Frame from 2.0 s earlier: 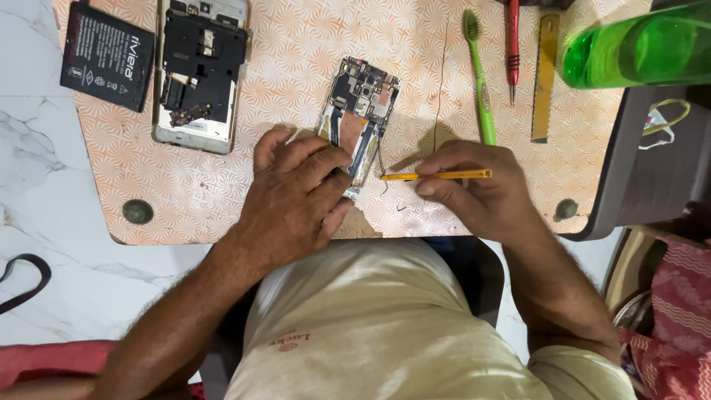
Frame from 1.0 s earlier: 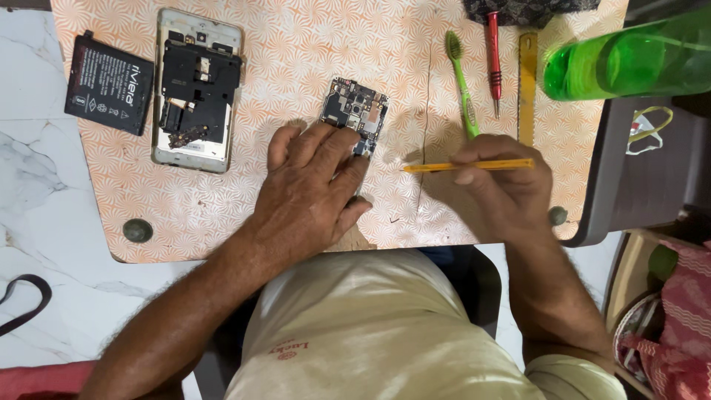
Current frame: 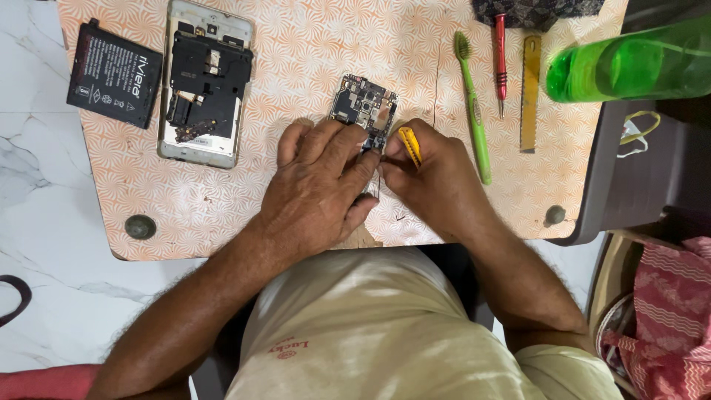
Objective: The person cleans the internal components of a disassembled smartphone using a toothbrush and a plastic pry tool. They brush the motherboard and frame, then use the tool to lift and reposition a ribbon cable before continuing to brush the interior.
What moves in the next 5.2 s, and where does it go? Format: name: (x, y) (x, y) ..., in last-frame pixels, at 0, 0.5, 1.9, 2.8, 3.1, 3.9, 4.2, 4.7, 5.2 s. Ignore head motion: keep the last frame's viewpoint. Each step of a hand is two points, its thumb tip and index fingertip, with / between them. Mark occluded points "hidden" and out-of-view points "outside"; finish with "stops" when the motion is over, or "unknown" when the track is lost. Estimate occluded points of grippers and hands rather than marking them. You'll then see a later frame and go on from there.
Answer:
yellow plastic pry tool: (409, 146) (410, 152) (455, 139) (441, 139) (537, 127) (461, 107) (451, 95) (457, 109) (457, 109)
left hand: (372, 209)/(374, 155) (370, 209)/(373, 155) (365, 203)/(359, 158) (341, 171)/(334, 141) (339, 168)/(337, 142) (334, 163)/(336, 130) (334, 161)/(336, 129) (347, 222)/(338, 166) (347, 215)/(335, 176)
right hand: (384, 169)/(392, 156) (378, 174)/(392, 154) (396, 141)/(419, 121) (406, 162)/(426, 142) (500, 115)/(478, 126) (441, 116)/(450, 93) (448, 111)/(446, 87) (425, 117)/(420, 96) (389, 113)/(397, 79)

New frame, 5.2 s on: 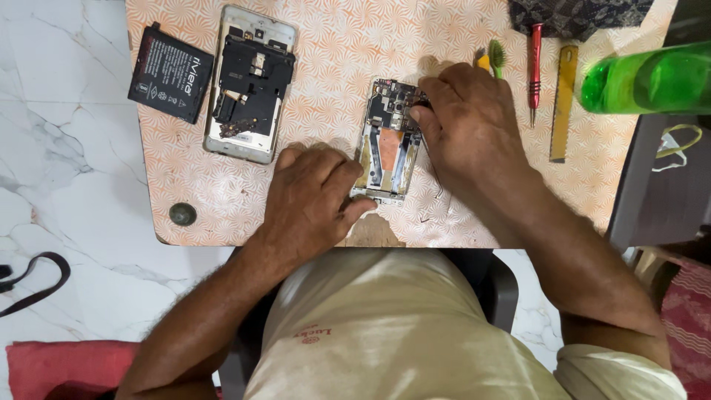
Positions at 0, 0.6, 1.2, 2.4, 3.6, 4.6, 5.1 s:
green toothbrush: (499, 102) (499, 102) (483, 116) (628, 161) (612, 160) (508, 150) (452, 148)
opened phone chassis with exposed motherboard: (389, 141) (392, 142) (402, 149) (405, 154) stops
left hand: (372, 210)/(362, 172) (372, 208)/(367, 165) (386, 206)/(382, 179) outside outside (580, 20)/outside (370, 169)/(364, 130)
right hand: (415, 114)/(423, 83) (566, 101)/(572, 93) (485, 119)/(500, 122) (649, 195)/(693, 152) (640, 195)/(671, 148) (501, 194)/(537, 165) (456, 178)/(456, 143)

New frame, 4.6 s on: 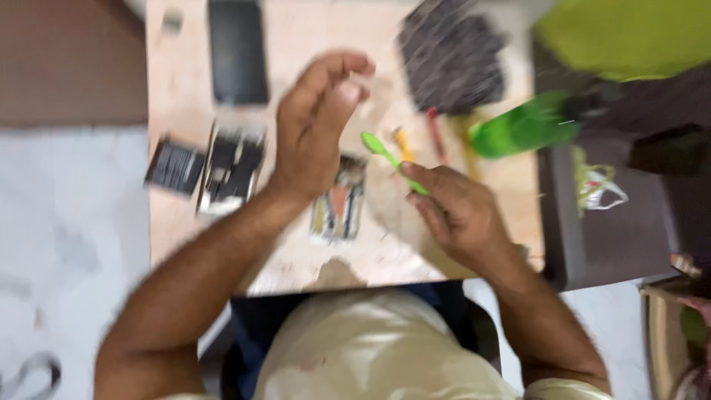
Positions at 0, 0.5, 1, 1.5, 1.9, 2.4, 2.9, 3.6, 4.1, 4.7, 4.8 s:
green toothbrush: (408, 176) (367, 192) (362, 193) (321, 194) (324, 247) (372, 222) (353, 242) (316, 282) (383, 189) (335, 171) (325, 182)
opened phone chassis with exposed motherboard: (339, 200) (339, 200) (324, 209) (310, 213) (324, 223) (311, 240) (329, 241) (328, 237) (336, 237) (315, 220) (316, 222)
left hand: (346, 92)/(362, 71) (323, 225)/(307, 200) (328, 255)/(317, 237) (313, 236)/(294, 216) (323, 208)/(301, 184) (325, 185)/(303, 170) (315, 182)/(296, 175) (311, 180)/(302, 172) (327, 218)/(314, 203) (327, 271)/(290, 225) (327, 276)/(294, 228)
right hand: (413, 205)/(408, 172) (387, 209)/(368, 184) (384, 208)/(359, 186) (344, 208)/(329, 183) (350, 248)/(328, 231) (389, 226)/(373, 199) (375, 252)/(367, 227) (340, 273)/(330, 264) (409, 196)/(388, 196) (344, 190)/(339, 170) (332, 194)/(324, 170)

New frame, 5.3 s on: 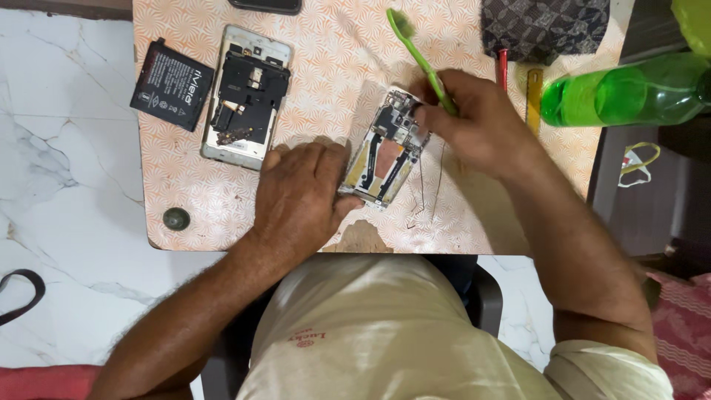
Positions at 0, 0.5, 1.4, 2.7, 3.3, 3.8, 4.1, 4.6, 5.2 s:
green toothbrush: (435, 84) (462, 72) (405, 140) (425, 158) (417, 168) (428, 150) (429, 154) (420, 169) (420, 171)
left hand: (359, 206)/(345, 148) (369, 138)/(381, 101) (372, 143)/(381, 114) (368, 133)/(376, 108) (365, 133)/(375, 109) (367, 134)/(374, 109) (365, 134)/(372, 113) stops
right hand: (419, 115)/(415, 92) (430, 109)/(433, 88) (388, 144)/(388, 129) (432, 195)/(423, 153) (431, 196)/(421, 160) (436, 187)/(426, 147) (432, 194)/(429, 148) (436, 191)/(425, 159) (430, 196)/(422, 161)

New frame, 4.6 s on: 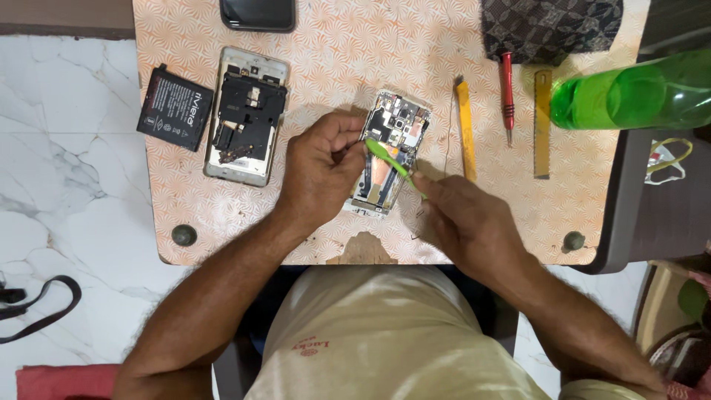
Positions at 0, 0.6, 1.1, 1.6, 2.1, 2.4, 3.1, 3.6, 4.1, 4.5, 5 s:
green toothbrush: (417, 186) (416, 188) (424, 167) (418, 178) (411, 194) (423, 183) (425, 166) (415, 185) stops
right hand: (434, 207)/(419, 176) (428, 212)/(416, 179) (432, 205)/(417, 161) (429, 206)/(416, 166) (419, 217)/(409, 181) (429, 215)/(417, 177) (432, 195)/(419, 163) (424, 211)/(415, 177) stops

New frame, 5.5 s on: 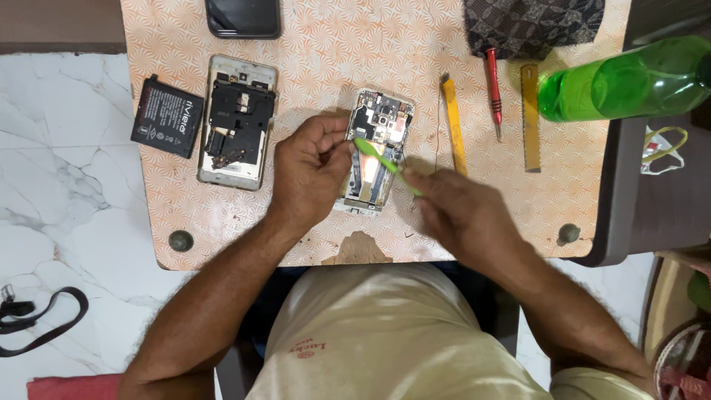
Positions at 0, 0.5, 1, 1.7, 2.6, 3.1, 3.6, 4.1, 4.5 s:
green toothbrush: (409, 180) (410, 177) (409, 181) (428, 161) (401, 172) (408, 176) (407, 176) (417, 161) (426, 150)
right hand: (419, 208)/(405, 174) (426, 204)/(411, 170) (424, 204)/(409, 169) (439, 193)/(427, 161) (409, 195)/(398, 163) (419, 201)/(403, 166) (426, 199)/(416, 169) (438, 183)/(421, 157) (450, 174)/(430, 147)

